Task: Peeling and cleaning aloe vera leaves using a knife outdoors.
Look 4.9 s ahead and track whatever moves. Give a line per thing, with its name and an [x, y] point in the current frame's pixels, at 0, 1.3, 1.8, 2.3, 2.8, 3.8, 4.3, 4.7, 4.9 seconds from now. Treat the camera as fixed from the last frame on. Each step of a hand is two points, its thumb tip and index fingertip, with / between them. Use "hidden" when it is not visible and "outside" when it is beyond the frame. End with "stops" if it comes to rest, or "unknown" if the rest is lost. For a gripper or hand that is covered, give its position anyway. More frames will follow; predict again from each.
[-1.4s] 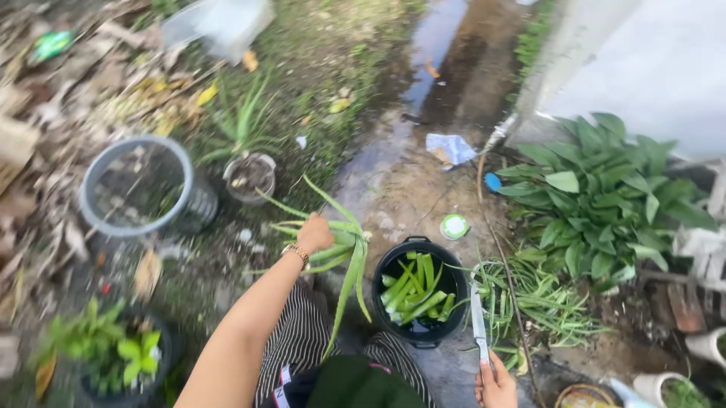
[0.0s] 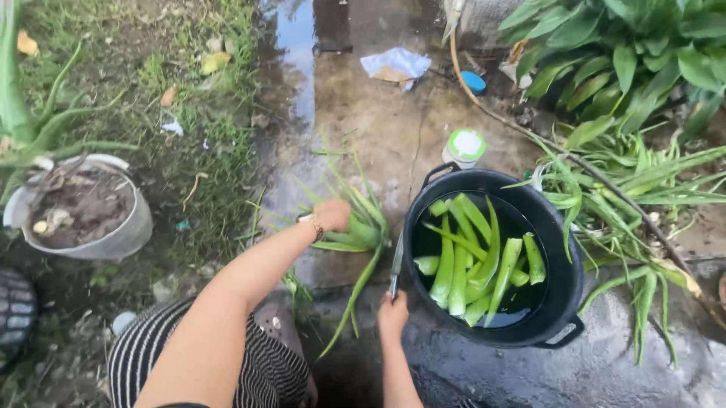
knife with white handle: [397, 263] [374, 305] [307, 307] [309, 300] [302, 288] [305, 308] [308, 316] [299, 309] [299, 308]
uprooted aloe vera plant: [361, 230] [296, 256] [306, 254] [304, 253] [307, 252] [298, 258] stops
long tapered aloe leaf: hidden [236, 256] [258, 278] [279, 283] [285, 290] [227, 278] [413, 251] [405, 230] [405, 230]
thin curved aloe leaf: hidden [212, 273] [209, 269] [199, 262] [201, 258] [158, 297] [158, 297] [222, 266] [225, 264]
left hand: [342, 229]/[341, 222] [279, 280]/[264, 286] [288, 273]/[287, 275] [290, 274]/[289, 274] [291, 273]/[289, 273] [251, 269]/[248, 263] [371, 310]/[363, 304] [267, 271]/[266, 280] [279, 269]/[274, 276]
right hand: [391, 295]/[392, 296] [367, 340]/[369, 340] [322, 333]/[326, 325] [325, 328]/[328, 308] [312, 306]/[318, 300] [317, 327]/[324, 323] [313, 348]/[319, 327] [306, 338]/[311, 335] [306, 337]/[313, 329]

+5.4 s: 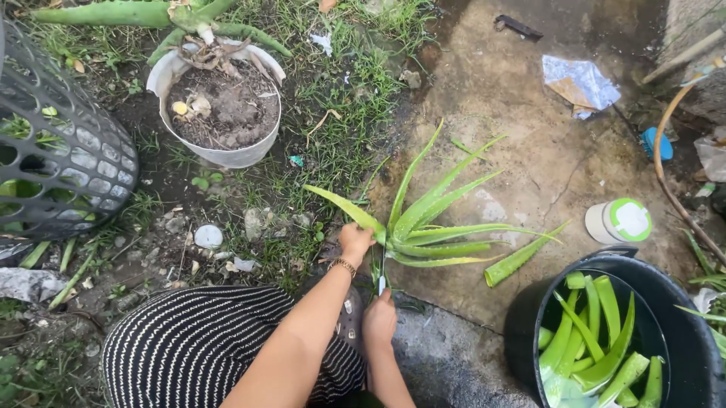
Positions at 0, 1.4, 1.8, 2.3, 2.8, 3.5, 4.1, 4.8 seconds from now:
knife with white handle: [382, 270] [422, 329] [442, 338] [408, 319] [394, 331] [392, 278] [394, 275] [387, 259]
uprooted aloe vera plant: [406, 232] [417, 241] [419, 237] [418, 242] [415, 237] [404, 238] stops
thin curved aloe leaf: [347, 209] [520, 293] stops
short yellow-tipped aloe leaf: hidden [439, 262] [444, 261] [422, 292] [401, 285] [371, 250] stops
left hand: [370, 229]/[370, 228] [373, 263]/[373, 257] [419, 285]/[419, 259] [404, 292]/[407, 290] [412, 297]/[393, 267] [374, 269]/[369, 257] stops
right hand: [378, 296]/[386, 291] [415, 364]/[420, 359] [433, 369]/[439, 363] [404, 343]/[410, 337] [393, 342]/[399, 331] [394, 306]/[403, 294] [397, 301]/[404, 291] [386, 286]/[395, 279]

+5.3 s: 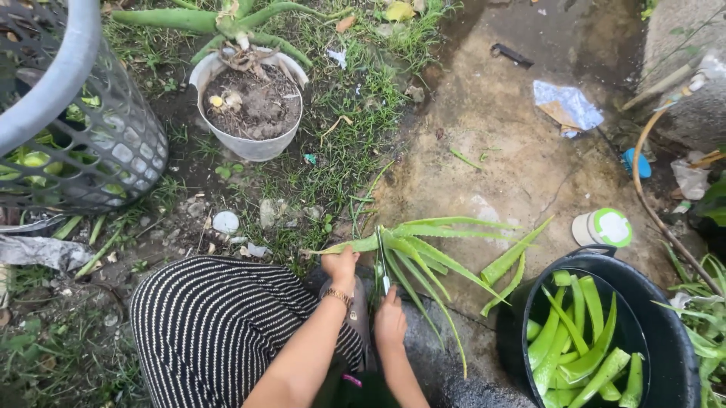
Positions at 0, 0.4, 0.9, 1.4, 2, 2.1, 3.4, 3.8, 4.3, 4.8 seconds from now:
knife with white handle: [383, 266] [378, 277] [390, 302] [396, 308] [432, 340] [436, 337] [404, 277] [401, 267] [398, 238] [458, 276]
uprooted aloe vera plant: [406, 243] [399, 243] [422, 257] [422, 257] [422, 257] [422, 257] [420, 236] [424, 229] [421, 213] [427, 217]
short yellow-tipped aloe leaf: [346, 246] [339, 245] [411, 201] [514, 242] stops
long straight aloe leaf: hidden hidden hidden hidden hidden hidden [380, 281] [369, 257] [376, 246] [387, 238]
left hand: [350, 244]/[348, 243] [342, 245]/[337, 243] [406, 214]/[410, 209] [430, 240]/[442, 239] [411, 294]/[410, 305] [415, 299]/[410, 306] [397, 253]/[389, 260] [390, 242]/[379, 250] [395, 232]/[388, 239] [395, 223]/[399, 229]
right hand: [382, 298]/[396, 285] [380, 304]/[389, 296] [391, 330]/[398, 323] [398, 335]/[405, 328] [435, 365]/[443, 359] [443, 363]/[451, 353] [408, 300]/[413, 293] [404, 291]/[408, 285] [401, 265]/[405, 264] [446, 305]/[454, 298]

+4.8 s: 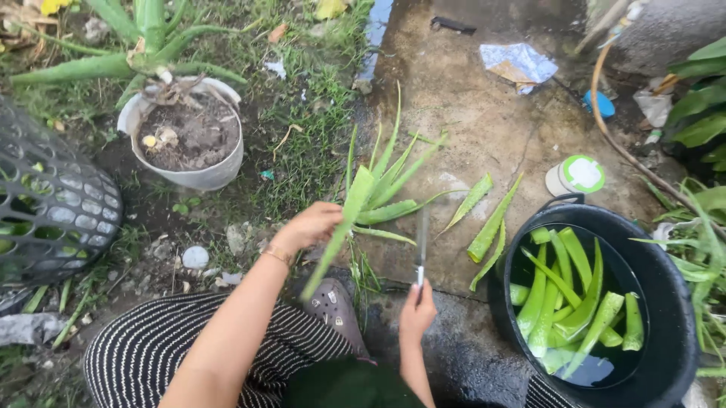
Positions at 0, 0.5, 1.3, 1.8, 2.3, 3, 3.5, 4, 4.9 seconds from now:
knife with white handle: [421, 252] [493, 276] [377, 265] [349, 252] [351, 250] [347, 237] [345, 255] [360, 248] [377, 301]
uprooted aloe vera plant: [377, 202] [377, 202] [368, 208] [363, 209] [383, 214] [386, 206] [371, 225] [371, 225] [380, 224]
long straight aloe leaf: [340, 230] [475, 276] stops
short blunt aloe leaf: hidden hidden hidden [339, 216] [347, 210] [342, 206] [318, 217] [448, 229] [497, 230]
left hand: [345, 213]/[352, 219] [448, 245]/[434, 224] [354, 234]/[356, 213] [335, 227]/[328, 211] [334, 220]/[329, 228] [332, 218]/[327, 226] [304, 216]/[310, 219] [426, 209]/[428, 209] [366, 214]/[364, 204]
right hand: [413, 283]/[421, 274] [475, 298]/[487, 291] [377, 295]/[384, 287] [353, 281]/[357, 274] [351, 282]/[354, 277] [343, 263]/[346, 265] [347, 280]/[351, 281] [365, 295]/[366, 295] [392, 324]/[386, 327]

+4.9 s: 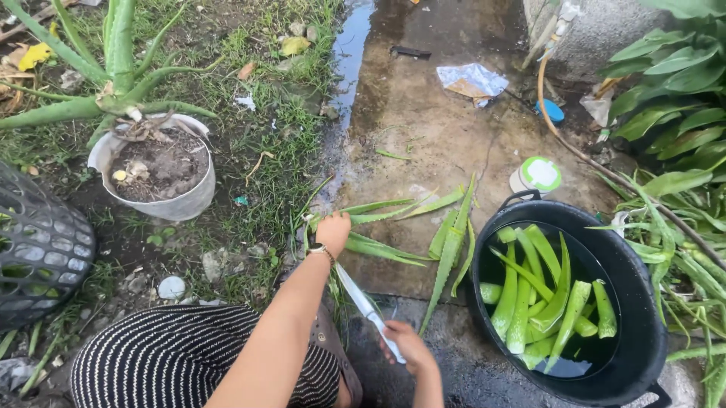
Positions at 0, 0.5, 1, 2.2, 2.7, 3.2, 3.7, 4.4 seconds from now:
knife with white handle: [365, 308] [337, 289] [325, 260] [306, 257] [319, 255] [313, 259] [301, 273] [331, 244]
uprooted aloe vera plant: [354, 230] [348, 233] [341, 235] [328, 229] [335, 229] [333, 229] [326, 234] [314, 231]
long pointed aloe leaf: hidden hidden [307, 176] [250, 215] [251, 219] [253, 218] [298, 181] [428, 213]
left hand: [344, 225]/[340, 216] [345, 219]/[346, 215] [319, 217]/[314, 219] [269, 218]/[276, 221] [267, 219]/[275, 221] [269, 218]/[275, 221] [308, 219]/[304, 218] [412, 221]/[403, 223]
right hand: [383, 329]/[378, 333] [343, 317]/[340, 320] [325, 286]/[326, 286] [302, 288]/[306, 287] [320, 288]/[324, 288] [314, 289]/[318, 287] [298, 288]/[305, 285] [328, 297]/[329, 296]

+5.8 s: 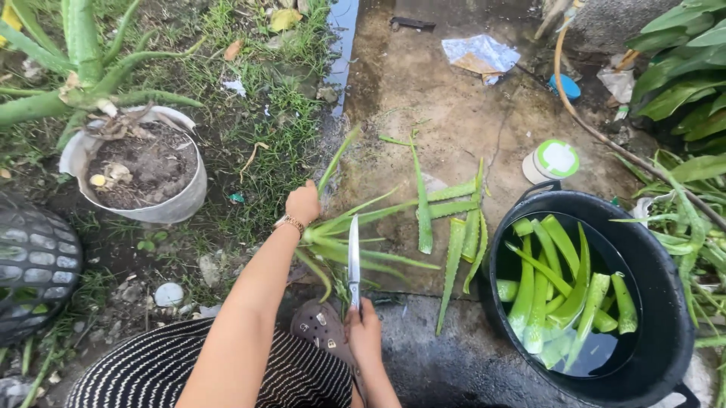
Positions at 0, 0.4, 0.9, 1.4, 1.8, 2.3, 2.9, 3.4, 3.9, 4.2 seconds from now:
knife with white handle: [354, 263] [339, 267] [325, 279] [322, 282] [320, 286] [343, 291] [325, 291] [333, 292] [324, 279] [326, 275]
uprooted aloe vera plant: [331, 236] [352, 246] [349, 256] [350, 262] [363, 285] [363, 285] [363, 294] [344, 249] [323, 250] [315, 248]
thick tapered aloe leaf: [334, 164] [323, 200] [297, 234] [286, 239] [347, 192] [458, 235] [451, 238] stops
left hand: [318, 201]/[310, 191] [323, 227]/[319, 204] [311, 250]/[309, 236] [318, 256]/[312, 241] [373, 223]/[373, 203] [405, 279]/[418, 266] [374, 258]/[381, 246] [320, 211]/[315, 206] [295, 225]/[295, 220] [300, 226]/[299, 219]
right hand: [351, 307]/[349, 303] [343, 301]/[346, 297] [326, 315]/[330, 316] [319, 302]/[324, 298] [319, 310]/[324, 303] [340, 322]/[346, 312] [333, 333]/[336, 325] [345, 331]/[348, 324] [329, 317]/[338, 311] [334, 315]/[338, 308]

